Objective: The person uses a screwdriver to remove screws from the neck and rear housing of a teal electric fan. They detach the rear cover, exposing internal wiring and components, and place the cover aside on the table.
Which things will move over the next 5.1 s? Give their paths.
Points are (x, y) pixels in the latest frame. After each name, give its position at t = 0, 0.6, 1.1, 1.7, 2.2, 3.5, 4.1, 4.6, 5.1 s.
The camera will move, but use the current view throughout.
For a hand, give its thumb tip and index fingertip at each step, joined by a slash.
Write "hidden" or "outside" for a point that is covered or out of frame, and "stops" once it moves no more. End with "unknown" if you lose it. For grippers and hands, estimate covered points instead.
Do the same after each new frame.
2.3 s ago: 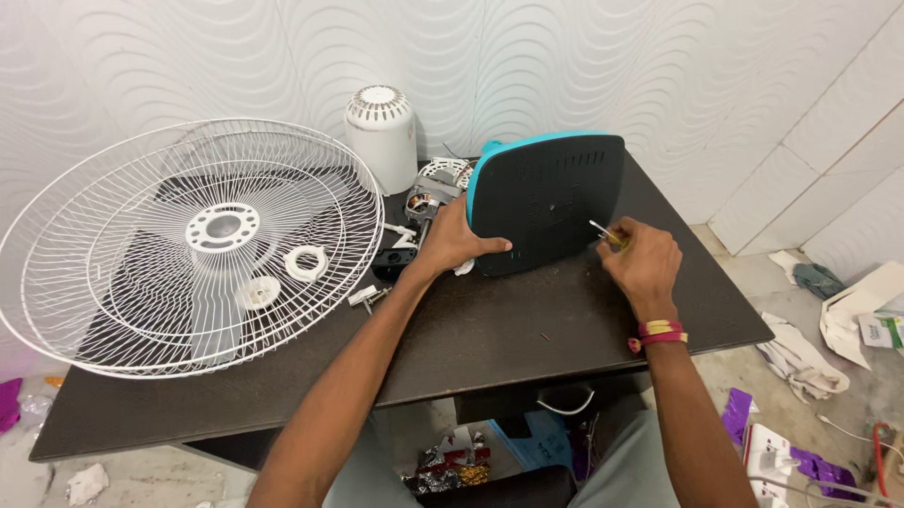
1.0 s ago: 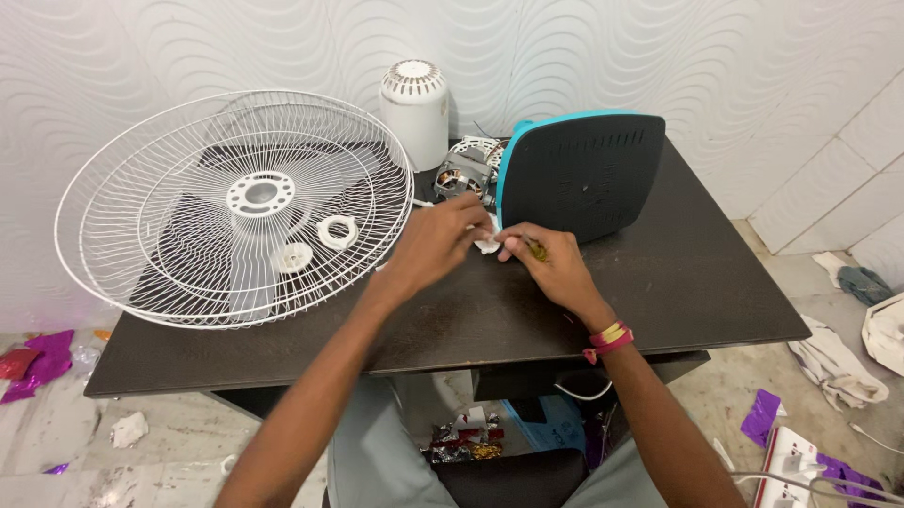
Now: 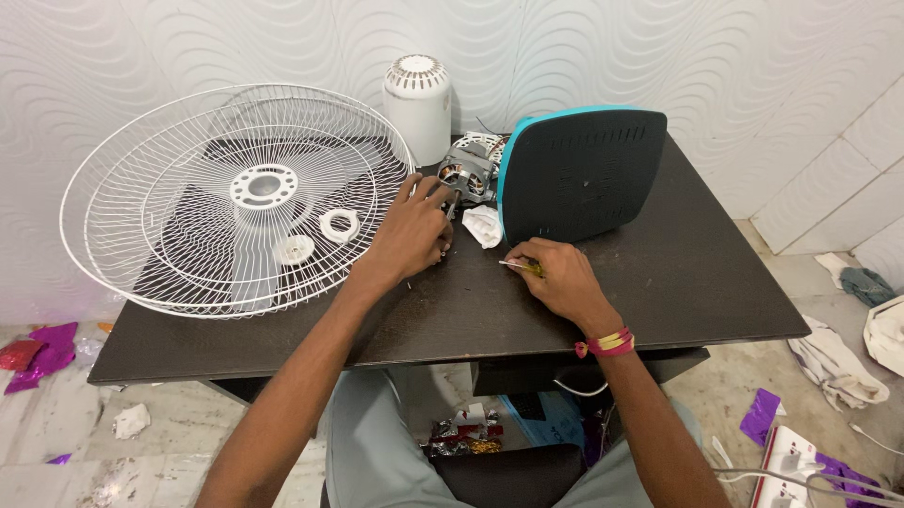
yellow-handled screwdriver: (524, 267) (525, 265) (562, 244) (684, 162) (679, 150) (688, 165) (699, 174) (896, 259) (813, 256)
black vented cover plate: (583, 176) (583, 176) (583, 177) (585, 177) (587, 177) (584, 188) (590, 202) (765, 219) (714, 254)
teal fan base housing: (527, 128) (527, 128) (530, 127) (532, 122) (534, 119) (599, 105) (605, 127) stops
left hand: (436, 247)/(443, 242) (498, 224)/(494, 218) (513, 217)/(499, 174) (525, 230)/(510, 166) (526, 246)/(515, 163) (527, 235)/(501, 160) (534, 230)/(515, 179) (521, 233)/(525, 186) (517, 240)/(526, 191)
right hand: (512, 264)/(512, 261) (512, 263)/(512, 261) (548, 230)/(545, 231) (676, 133)/(661, 138) (667, 130)/(666, 149) (693, 150)/(671, 181) (703, 153)/(677, 178) outside/(886, 251) (753, 301)/(763, 305)

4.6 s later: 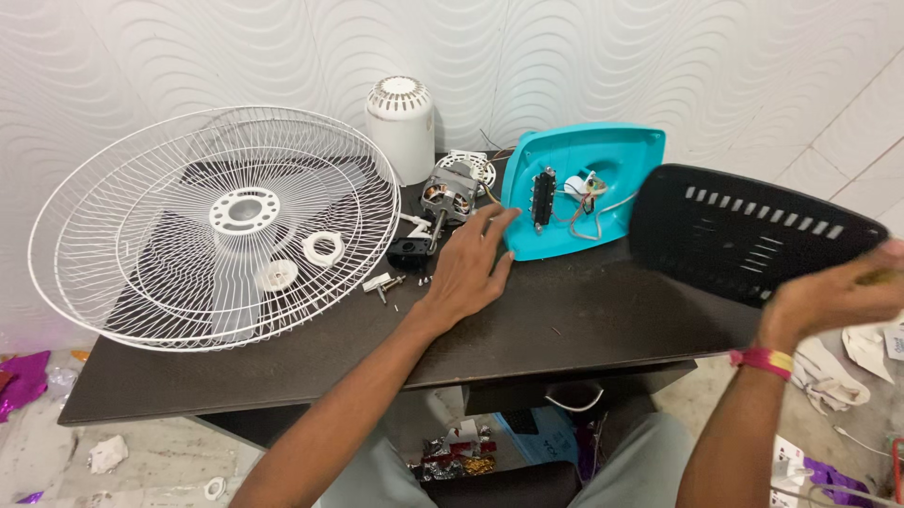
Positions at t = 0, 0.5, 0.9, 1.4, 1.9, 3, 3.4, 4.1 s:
yellow-handled screwdriver: (876, 278) (797, 275) (741, 273) (677, 271) (643, 222) (690, 216) (683, 204) (566, 251)
black vented cover plate: (749, 237) (701, 274) (709, 285) (698, 232) (666, 193) (649, 197) stops
teal fan base housing: (582, 190) (582, 190) (582, 190) (582, 190) (552, 186) (563, 191) (567, 194) (550, 182)
left hand: (510, 257)/(513, 211) (506, 263)/(513, 214) (492, 250)/(491, 193) (493, 252)/(490, 190) (495, 256)/(490, 194) (500, 232)/(478, 180) (507, 223)/(485, 182) (517, 223)/(487, 189)
right hand: (892, 254)/(866, 270) (741, 321)/(751, 325) (706, 339)/(720, 335) (679, 279)/(675, 261) (635, 230)/(625, 210) (678, 214)/(696, 211) (676, 221)/(680, 202) (555, 249)/(560, 237)

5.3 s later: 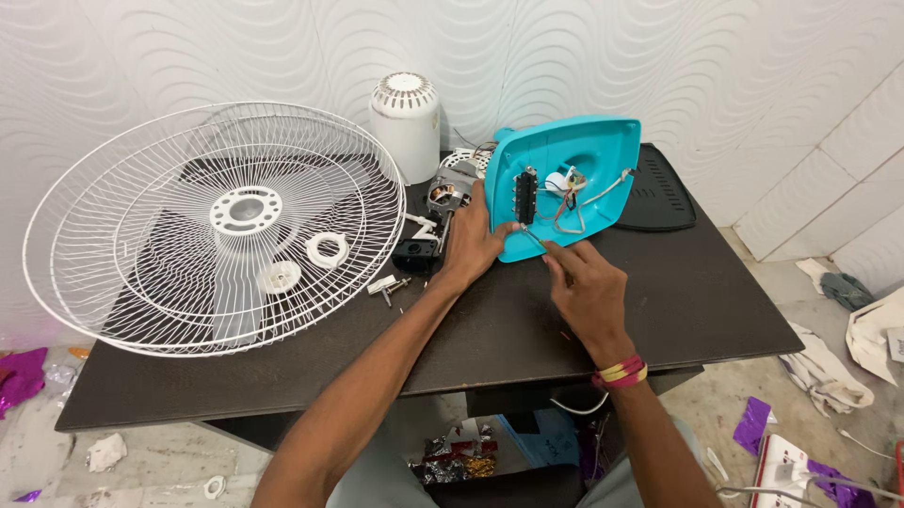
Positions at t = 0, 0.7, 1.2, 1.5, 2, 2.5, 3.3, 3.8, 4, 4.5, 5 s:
yellow-handled screwdriver: (545, 246) (552, 250) (557, 249) (555, 248) (561, 251) (557, 256) (557, 256) (560, 255) (557, 254) (553, 252) (563, 258)
left hand: (519, 222)/(492, 192) (510, 223)/(489, 190) (498, 224)/(486, 185) (497, 225)/(484, 184) stops
right hand: (547, 259)/(544, 243) (554, 250)/(559, 248) (547, 257)/(561, 238) (559, 251)/(563, 247) (559, 249)/(566, 246) (563, 262)/(552, 247) (552, 258)/(560, 246) (554, 257)/(561, 250) (548, 262)/(558, 247) (556, 264)/(559, 260) (566, 250)/(578, 245)

